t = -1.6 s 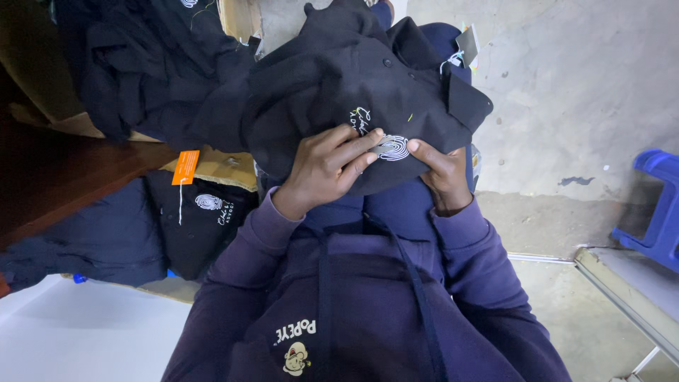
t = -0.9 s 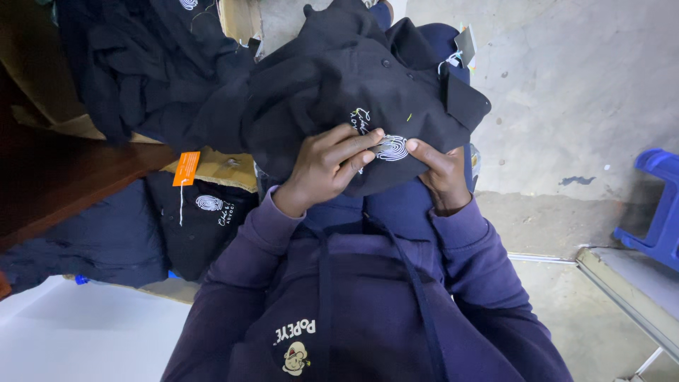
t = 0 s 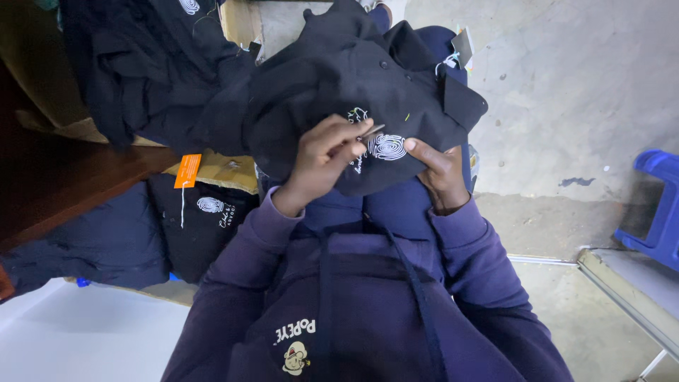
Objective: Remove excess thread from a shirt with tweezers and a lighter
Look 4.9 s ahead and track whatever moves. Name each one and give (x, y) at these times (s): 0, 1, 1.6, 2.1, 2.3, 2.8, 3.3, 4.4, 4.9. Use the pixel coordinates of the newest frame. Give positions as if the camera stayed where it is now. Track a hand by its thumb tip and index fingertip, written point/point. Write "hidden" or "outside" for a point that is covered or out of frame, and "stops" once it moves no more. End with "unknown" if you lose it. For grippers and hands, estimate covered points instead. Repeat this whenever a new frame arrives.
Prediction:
black polo shirt with white embroidered logo: (359, 101) (358, 101) (356, 101) (355, 100) (347, 98) (342, 107) stops
small tweezer-style thread snips: (367, 134) (365, 131) (389, 201) (351, 145) (348, 151) (340, 167) (331, 169) (339, 163) (339, 163)
left hand: (366, 150)/(374, 128) (367, 150)/(370, 125) (389, 188)/(416, 175) (359, 150)/(365, 119) (367, 149)/(375, 120) (348, 181)/(354, 155) (336, 181)/(342, 164) (343, 172)/(346, 159) (343, 171)/(347, 159)
right hand: (411, 144)/(414, 124) (413, 145)/(415, 120) (430, 152)/(420, 138) (403, 140)/(395, 131) (364, 175)/(361, 154) (392, 182)/(382, 153) (412, 181)/(400, 150) (397, 179)/(385, 147) (400, 182)/(390, 154)

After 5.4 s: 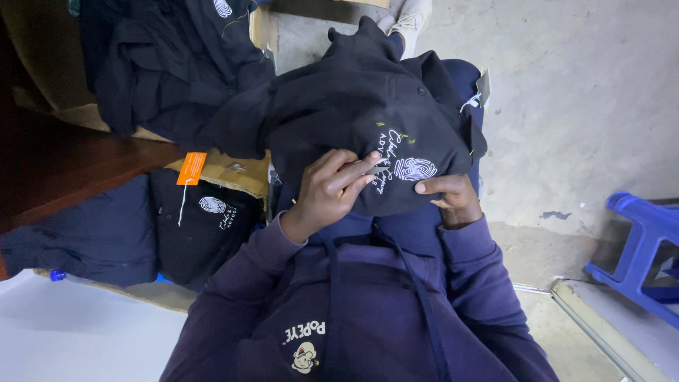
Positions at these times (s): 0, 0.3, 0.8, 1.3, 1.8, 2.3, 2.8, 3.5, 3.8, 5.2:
black polo shirt with white embroidered logo: (368, 121) (366, 122) (369, 120) (370, 122) (370, 124) (369, 122) (369, 124) (363, 123) (354, 115) (366, 105)
small tweezer-style thread snips: (370, 172) (372, 170) (373, 167) (371, 164) (371, 166) (371, 168) (369, 165) (339, 176) (343, 168) (376, 159)
left hand: (373, 182)/(379, 165) (374, 179)/(383, 168) (374, 175)/(383, 163) (373, 175)/(378, 157) (373, 177)/(381, 160) (378, 180)/(384, 161) (371, 175)/(376, 162) (370, 202)/(364, 144) (351, 185)/(366, 147) (401, 176)/(399, 134)
right hand: (418, 191)/(412, 154) (407, 197)/(400, 161) (418, 195)/(411, 162) (424, 190)/(417, 161) (437, 202)/(429, 175) (446, 211)/(435, 185) (444, 222)/(433, 197) (425, 209)/(411, 181) (418, 195)/(397, 174) (422, 162)/(418, 142)

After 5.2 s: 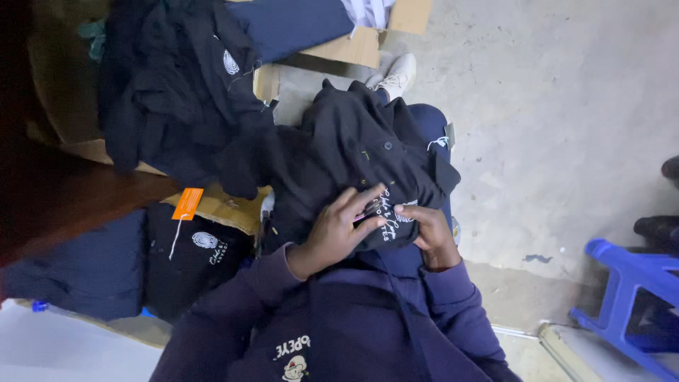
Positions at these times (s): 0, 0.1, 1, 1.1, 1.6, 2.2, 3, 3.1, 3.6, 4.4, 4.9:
small tweezer-style thread snips: (365, 213) (361, 210) (364, 212) (364, 212) (361, 212) (359, 209) (360, 227) (360, 227) (363, 222) (359, 231) (362, 229)
left hand: (387, 229)/(385, 193) (372, 223)/(373, 189) (367, 223)/(373, 203) (368, 222)/(374, 202) (366, 224)/(373, 204) (363, 218)/(369, 201) (365, 236)/(370, 219) (365, 236)/(371, 218) (366, 231)/(370, 224) (363, 241)/(366, 224) (367, 239)/(371, 220)
right hand: (407, 214)/(404, 195) (409, 216)/(404, 198) (395, 219)/(393, 192) stops

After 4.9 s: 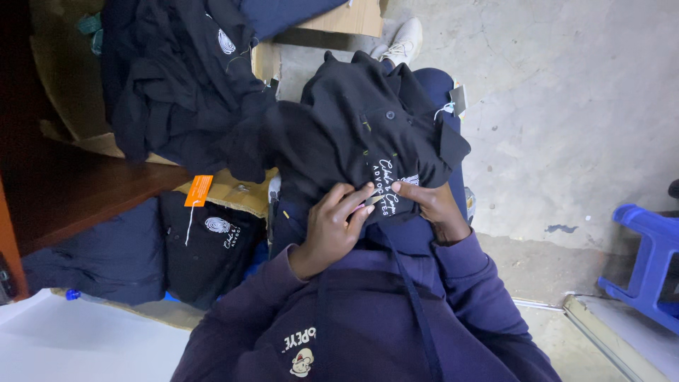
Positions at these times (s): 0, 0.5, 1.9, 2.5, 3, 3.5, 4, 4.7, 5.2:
black polo shirt with white embroidered logo: (361, 134) (362, 135) (362, 136) (364, 130) (364, 121) (365, 119) (367, 119) (367, 120) (375, 157)
small tweezer-style thread snips: (367, 202) (364, 197) (366, 204) (368, 188) (362, 155) (363, 163) (362, 165) (362, 159) (366, 232)
left hand: (373, 212)/(376, 192) (368, 206)/(372, 191) (367, 214)/(372, 200) (379, 201)/(380, 174) (367, 171)/(372, 146) (369, 175)/(372, 156) (369, 176)/(371, 158) (368, 169)/(368, 154) (370, 243)/(370, 219)
right hand: (399, 191)/(401, 171) (394, 189)/(397, 169) (398, 187)/(396, 169) (402, 151)/(408, 147) (388, 159)/(394, 141) (401, 155)/(402, 134) (407, 158)/(406, 139) (399, 156)/(396, 135) (425, 243)/(417, 228)

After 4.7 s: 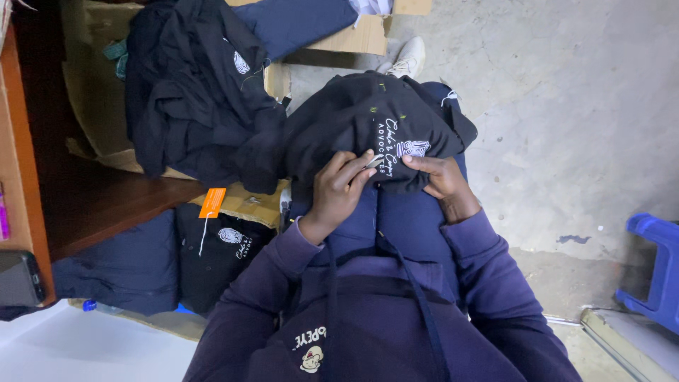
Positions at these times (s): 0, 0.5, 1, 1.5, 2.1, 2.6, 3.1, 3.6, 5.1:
black polo shirt with white embroidered logo: (373, 129) (382, 164) (388, 148) (393, 148) (392, 147) stops
small tweezer-style thread snips: (369, 166) (374, 232) (379, 228) (373, 216) (377, 214) (374, 208) (375, 215) (372, 219) (373, 208)
left hand: (375, 175)/(375, 161) (378, 243)/(377, 220) (386, 242)/(388, 225) (378, 225)/(382, 210) (381, 224)/(382, 213) (376, 217)/(379, 209) (378, 229)/(380, 212) (379, 229)/(378, 212) (377, 218)/(380, 211)
right hand: (404, 163)/(401, 143) (432, 245)/(423, 232) (402, 215)/(396, 203) (411, 212)/(411, 183) (409, 210)/(408, 184) (410, 211)/(409, 185) (427, 208)/(422, 189) (428, 208)/(422, 191) (423, 206)/(410, 191)

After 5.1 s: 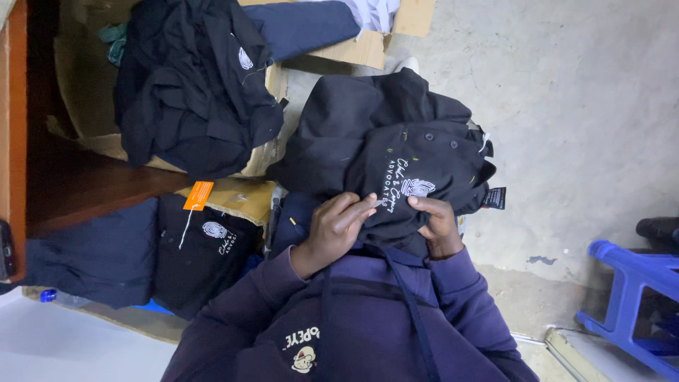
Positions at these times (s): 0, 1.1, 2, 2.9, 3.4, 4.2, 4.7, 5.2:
small tweezer-style thread snips: (371, 206) (384, 169) (371, 134) (353, 149) (367, 161) (427, 185) (430, 170) outside
left hand: (374, 215)/(378, 209) (397, 176)/(404, 171) (402, 156)/(401, 153) (378, 160)/(375, 166) (391, 165)/(392, 162) (436, 202)/(441, 189) (435, 187)/(429, 186) outside
right hand: (413, 213)/(401, 199) (392, 228)/(392, 214) (403, 241)/(404, 204) (404, 233)/(394, 216) (386, 224)/(389, 216) (384, 215)/(384, 199) (384, 214)/(384, 201) (384, 219)/(389, 192)

